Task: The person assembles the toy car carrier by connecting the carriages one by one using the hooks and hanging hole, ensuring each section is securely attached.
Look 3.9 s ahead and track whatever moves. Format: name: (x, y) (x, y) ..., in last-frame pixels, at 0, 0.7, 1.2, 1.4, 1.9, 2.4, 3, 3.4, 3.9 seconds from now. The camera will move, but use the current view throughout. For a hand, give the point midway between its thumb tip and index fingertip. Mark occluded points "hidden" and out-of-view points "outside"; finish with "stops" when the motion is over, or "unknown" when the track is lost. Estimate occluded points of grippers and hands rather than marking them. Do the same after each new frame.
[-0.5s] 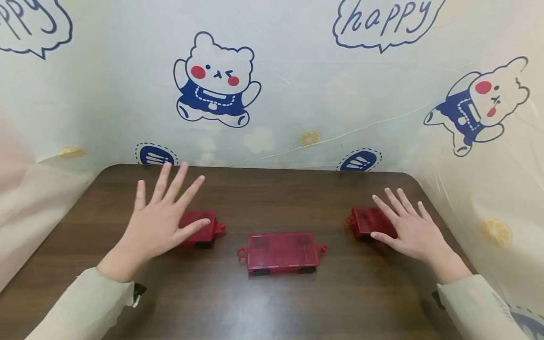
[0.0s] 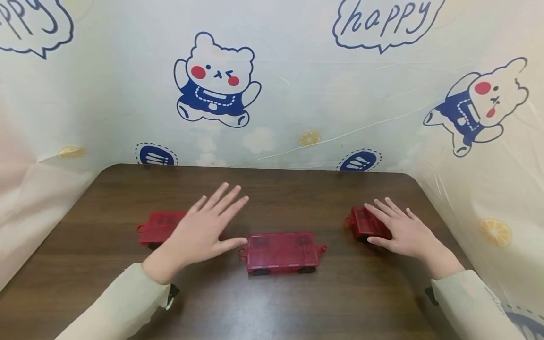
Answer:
red translucent toy carriage: (382, 223) (382, 224) (381, 226) (379, 228) (376, 232) (367, 241) (362, 248) stops
left hand: (239, 220) (268, 250) (268, 254) (269, 254) (269, 253) (269, 254) (270, 253) (269, 254) (259, 248)
right hand: (360, 223) (360, 227) (357, 229) (357, 231) (353, 236) (342, 244) (337, 250) (336, 252) (333, 246)

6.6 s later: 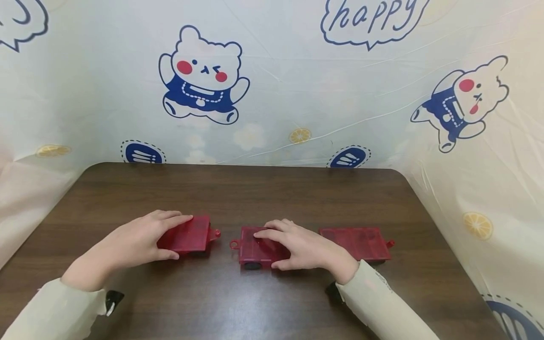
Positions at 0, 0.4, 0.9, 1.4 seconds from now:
red translucent toy carriage: (174, 235) (182, 243) (190, 246) (192, 248)
left hand: (177, 239) (185, 246) (193, 248) (193, 251)

